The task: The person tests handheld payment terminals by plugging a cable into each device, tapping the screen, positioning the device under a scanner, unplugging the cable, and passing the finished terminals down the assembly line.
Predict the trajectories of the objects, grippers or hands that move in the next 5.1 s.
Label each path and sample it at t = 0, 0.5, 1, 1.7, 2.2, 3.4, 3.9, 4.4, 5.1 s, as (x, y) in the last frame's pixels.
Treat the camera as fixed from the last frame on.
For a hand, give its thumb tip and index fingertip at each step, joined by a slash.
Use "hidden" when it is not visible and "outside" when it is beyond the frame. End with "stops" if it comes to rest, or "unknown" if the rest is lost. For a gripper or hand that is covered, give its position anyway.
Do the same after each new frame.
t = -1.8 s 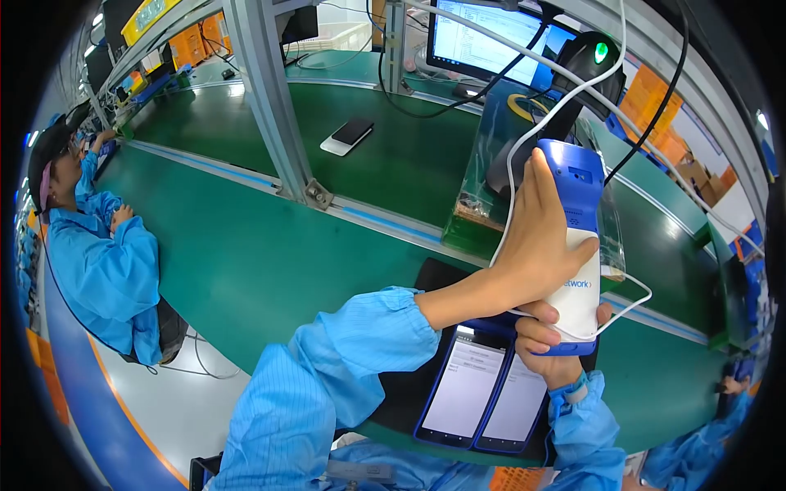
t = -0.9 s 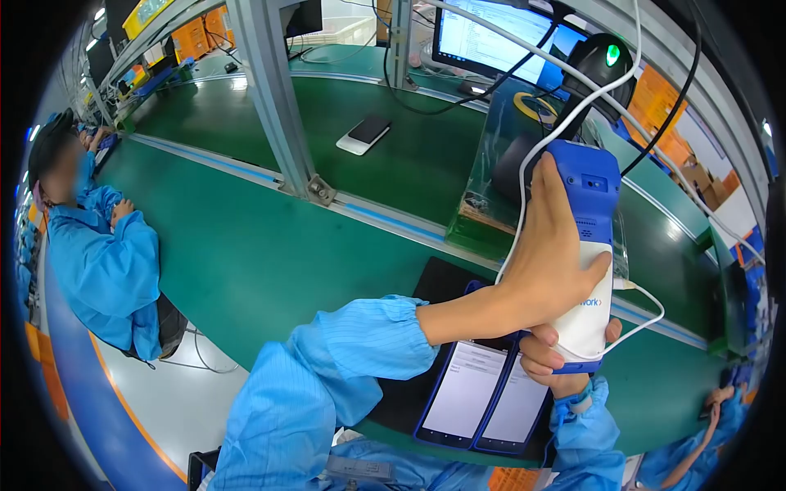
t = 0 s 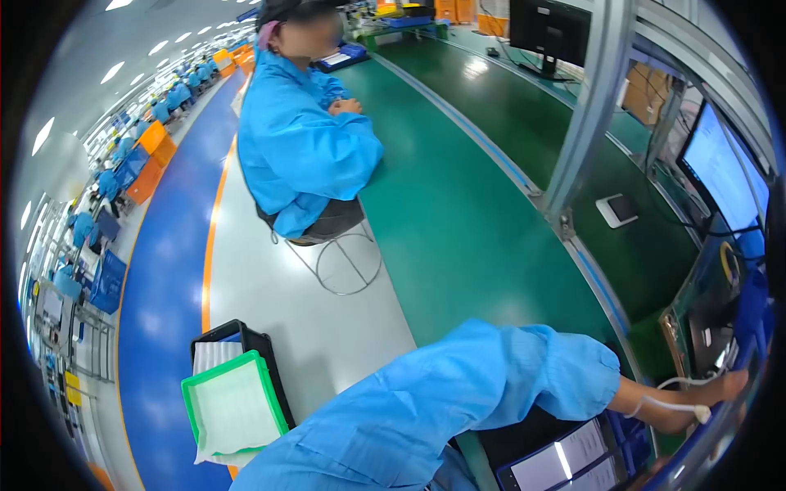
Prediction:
blue and white payment terminal: (725, 405) (710, 415) (705, 443) (686, 448) (668, 471) hidden hidden hidden hidden
blue and white payment terminal: (602, 476) (602, 476) (602, 476) (602, 476) (602, 476) (602, 476) (602, 476) (602, 476) (663, 483)
white cable: (675, 383) (670, 384) (647, 433) (700, 370) (698, 382) hidden hidden hidden (699, 358)
right hand: (643, 462)/(661, 423) (666, 486)/(682, 417) unknown

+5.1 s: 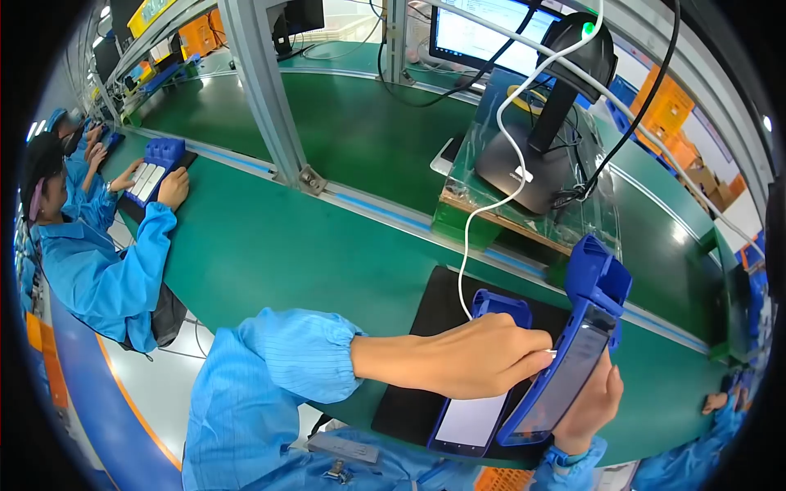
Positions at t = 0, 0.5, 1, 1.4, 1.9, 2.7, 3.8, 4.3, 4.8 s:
blue and white payment terminal: (571, 350) (572, 346) (568, 351) (575, 355) (584, 300) (555, 258) (550, 263) (553, 261) (550, 276)
white cable: (491, 206) (491, 208) (489, 209) (492, 212) (501, 232) (495, 157) (493, 159) (492, 157) (525, 183)
left hand: (549, 358)/(520, 370) (537, 366)/(512, 367) (535, 363)/(514, 366) (529, 382)/(504, 378) (605, 310)/(568, 211) (582, 242)/(514, 162) (572, 242)/(510, 166) (575, 244)/(515, 163) (595, 232)/(584, 208)
right hand: (622, 364)/(590, 324) (603, 379)/(593, 324) (600, 386)/(591, 329) (595, 391)/(597, 354) (569, 339)/(583, 309) (592, 305)/(532, 282) (591, 298)/(529, 279) (593, 302)/(526, 281) (543, 371)/(550, 288)

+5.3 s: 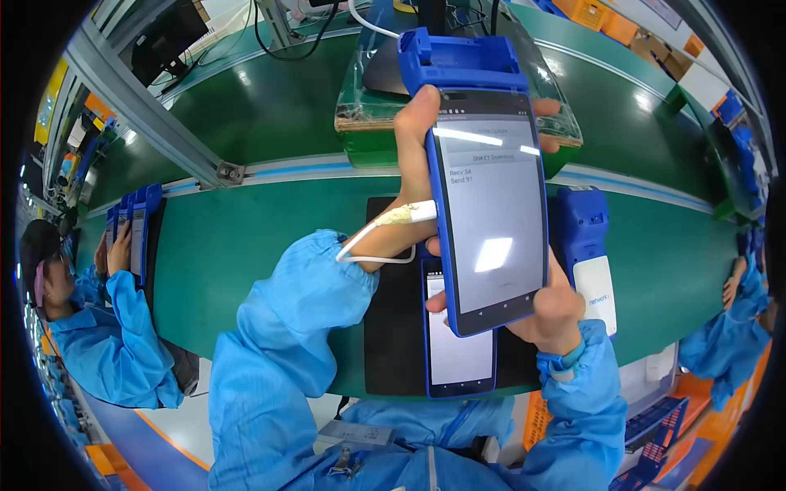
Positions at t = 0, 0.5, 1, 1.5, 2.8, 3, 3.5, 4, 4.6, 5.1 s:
blue and white payment terminal: (481, 184) (529, 193) (512, 237) (513, 261) (409, 309) stops
blue and white payment terminal: (459, 344) (459, 344) (459, 344) (459, 344) (485, 145) (477, 133) (481, 131) (481, 131) (485, 139) (482, 263)
white cable: (356, 243) (422, 132) (420, 201) (378, 204) (323, 66) (299, 64) (310, 64) (303, 60) (304, 60) (387, 109)
left hand: (405, 79)/(532, 90) (460, 191)/(471, 202) (410, 244)/(406, 262) (408, 317)/(415, 328) (426, 249)/(416, 202) (405, 213)/(394, 180) (405, 198)/(395, 177) (405, 194)/(395, 177) (405, 198)/(394, 180) (433, 322)/(438, 319)
right hand: (542, 297)/(478, 195) (592, 251)/(487, 200) (580, 251)/(488, 236) (523, 333)/(538, 289) (573, 230)/(483, 164) (554, 186)/(467, 132) (550, 182)/(453, 146) (556, 190)/(446, 154) (559, 205)/(464, 169) (458, 373)/(530, 270)

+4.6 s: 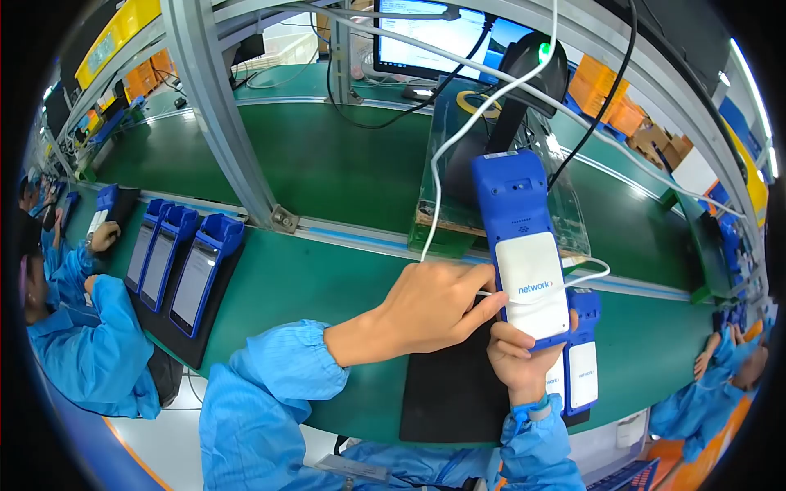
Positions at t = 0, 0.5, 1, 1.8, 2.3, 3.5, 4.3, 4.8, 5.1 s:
blue and white payment terminal: (522, 248) (501, 341) (482, 357) (507, 357) (473, 353) (658, 339) (658, 339) hidden hidden
white cable: (436, 172) (482, 227) (418, 291) (424, 255) (421, 235) (605, 240) (440, 227) (381, 241) (298, 213)
left hand: (497, 299)/(487, 285) (501, 378)/(490, 379) (458, 363)/(451, 369) (438, 375)/(423, 363) (407, 384)/(406, 327) (636, 358)/(637, 345) (490, 388)/(482, 378) (355, 381)/(361, 366) (207, 428)/(209, 413)
right hand: (576, 308)/(521, 278) (502, 415)/(545, 348) (492, 409)/(500, 362) (533, 391)/(510, 370) (473, 402)/(492, 369) (580, 411)/(583, 402) (406, 477)/outside (351, 328)/(335, 317) (203, 299)/(209, 305)

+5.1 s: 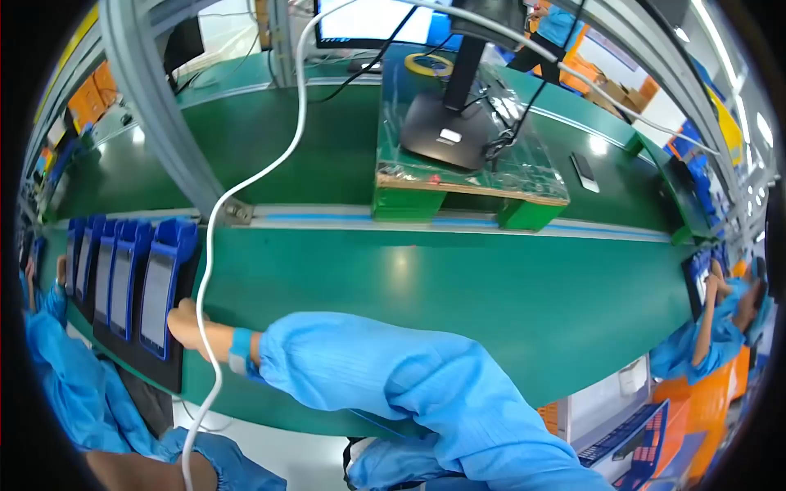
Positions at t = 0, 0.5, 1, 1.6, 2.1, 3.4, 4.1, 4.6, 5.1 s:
white cable: (239, 188) (395, 275) (468, 251) (476, 236) (374, 248) (369, 169) (408, 205) (415, 196) (403, 203)
black foam mat: (138, 307) (149, 317) (301, 332) (339, 332) (328, 335) (436, 351) stops
blue and white payment terminal: (163, 285) (172, 289) (369, 311) (416, 310) (412, 317) (538, 282) (548, 242) (540, 252) (504, 230)
blue and white payment terminal: (126, 277) (133, 284) (277, 308) (314, 311) (308, 315) (461, 322) stops
blue and white payment terminal: (106, 270) (111, 276) (229, 299) (250, 297) (245, 305) (397, 330) stops
right hand: (169, 315)/(177, 320) (187, 304)/(193, 319) (394, 326)/(413, 341) (447, 328)/(456, 338) (441, 330)/(453, 341) (576, 280)/(566, 267) (565, 256)/(581, 225) (590, 260)/(568, 228) (578, 245)/(533, 231)

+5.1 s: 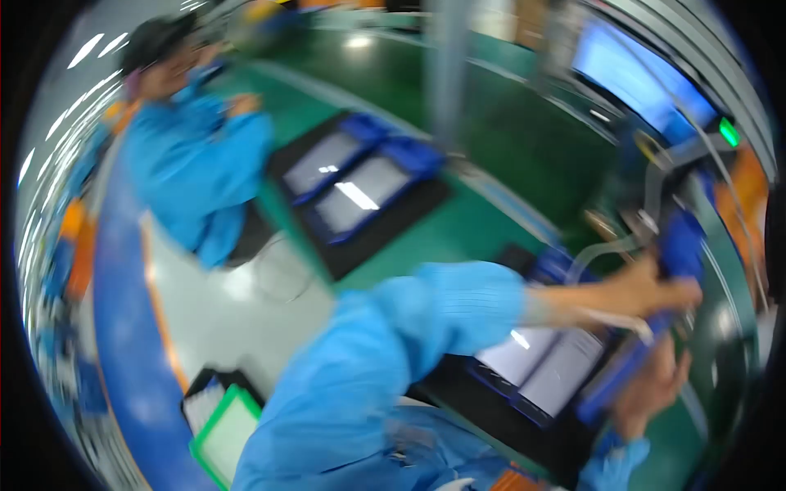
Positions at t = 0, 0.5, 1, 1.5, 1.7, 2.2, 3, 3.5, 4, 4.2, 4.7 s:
white cable: (608, 248) (640, 194) (638, 194) (635, 202) (638, 201) (628, 249) (598, 253) (602, 298) (589, 282) (594, 281) (614, 251)
blue and white payment terminal: (651, 313) (667, 288) (662, 288) (658, 289) (662, 287) (668, 287) (661, 275) (660, 264) (663, 281) (669, 289) (652, 322)
left hand: (691, 300)/(684, 257) (678, 285)/(655, 202) (665, 285)/(652, 203) (662, 284)/(649, 205) (666, 288)/(655, 204) (677, 310)/(653, 204) (683, 247)/(673, 195) (666, 216)/(681, 220) (669, 206)/(701, 238) (672, 213)/(693, 246) (618, 355)/(598, 362)
right hand: (679, 362)/(663, 329) (682, 339)/(644, 297) (681, 332)/(643, 304) (680, 327)/(642, 300) (685, 330)/(648, 300) (676, 334)/(643, 300) (656, 373)/(650, 314) (647, 373)/(645, 309) (692, 356)/(643, 282) (707, 348)/(638, 290) (687, 380)/(642, 343)

